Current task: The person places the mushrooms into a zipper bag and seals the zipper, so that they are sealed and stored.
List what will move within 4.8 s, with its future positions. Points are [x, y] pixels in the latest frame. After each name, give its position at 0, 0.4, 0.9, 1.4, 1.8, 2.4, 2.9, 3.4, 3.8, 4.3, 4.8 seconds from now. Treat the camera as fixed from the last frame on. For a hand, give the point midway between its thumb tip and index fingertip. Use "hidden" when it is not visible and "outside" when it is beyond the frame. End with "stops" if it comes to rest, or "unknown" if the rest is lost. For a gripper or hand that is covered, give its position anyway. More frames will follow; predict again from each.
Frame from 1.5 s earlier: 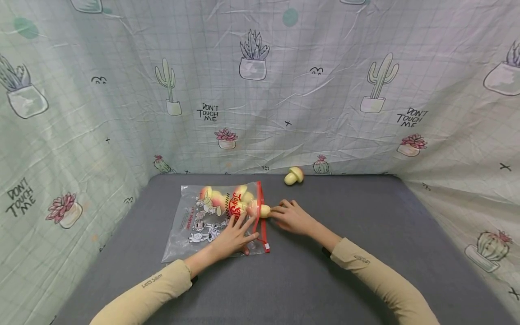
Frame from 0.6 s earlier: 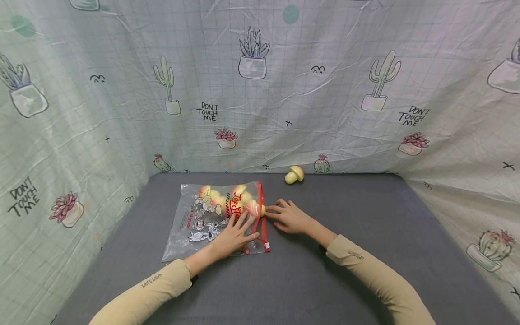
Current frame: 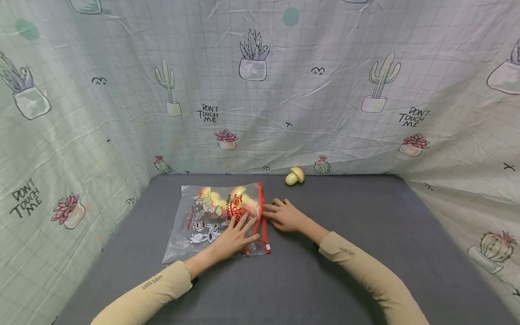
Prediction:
right hand: [264, 218] [263, 218] [265, 217] [268, 215] [275, 210] [282, 203] [291, 192] [292, 181] [291, 174] stops

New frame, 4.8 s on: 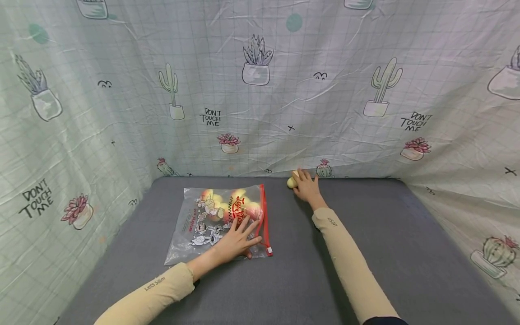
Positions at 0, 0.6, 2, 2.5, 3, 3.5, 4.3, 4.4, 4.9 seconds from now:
yellow toy mushroom with reddish cap: [296, 181] [297, 183] [299, 186] [296, 187] [291, 191] [287, 197] [281, 205] [280, 205] [277, 210]
right hand: [291, 180] [294, 183] [295, 187] [291, 189] [286, 192] [282, 199] [275, 208] [275, 209] [278, 212]

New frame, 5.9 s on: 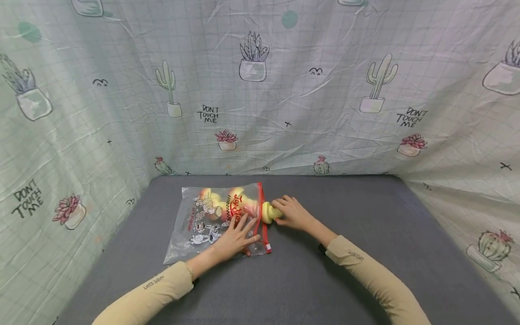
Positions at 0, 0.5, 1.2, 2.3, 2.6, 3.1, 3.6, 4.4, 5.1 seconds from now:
yellow toy mushroom with reddish cap: [271, 212] [271, 212] [270, 210] [263, 210] [263, 210] [263, 211] [263, 211] [259, 210] [255, 207]
right hand: [271, 214] [270, 213] [269, 212] [262, 213] [265, 212] [267, 213] [268, 213] [263, 213] [259, 213]

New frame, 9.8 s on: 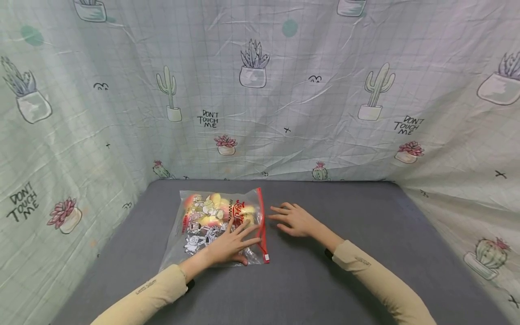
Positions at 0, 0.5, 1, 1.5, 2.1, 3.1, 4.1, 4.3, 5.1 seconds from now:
left hand: [254, 253] [254, 253] [254, 257] [256, 266] [258, 272] [258, 270] [255, 267] [258, 266] [260, 254]
right hand: [272, 223] [275, 228] [275, 237] [274, 245] [272, 255] [268, 260] [263, 260] [262, 258] [261, 253]

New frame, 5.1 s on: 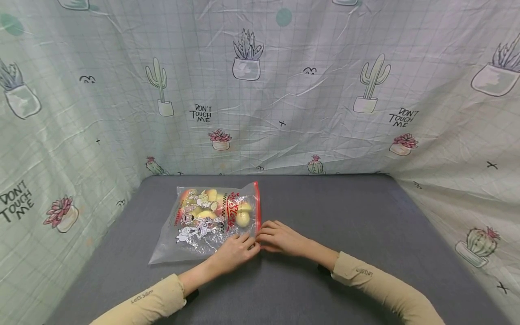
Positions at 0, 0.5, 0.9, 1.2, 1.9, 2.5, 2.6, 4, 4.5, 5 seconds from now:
right hand: [256, 247] [256, 245] [254, 244] [253, 243] [256, 236] [256, 235] [256, 235] [257, 229] [259, 225] [259, 220]

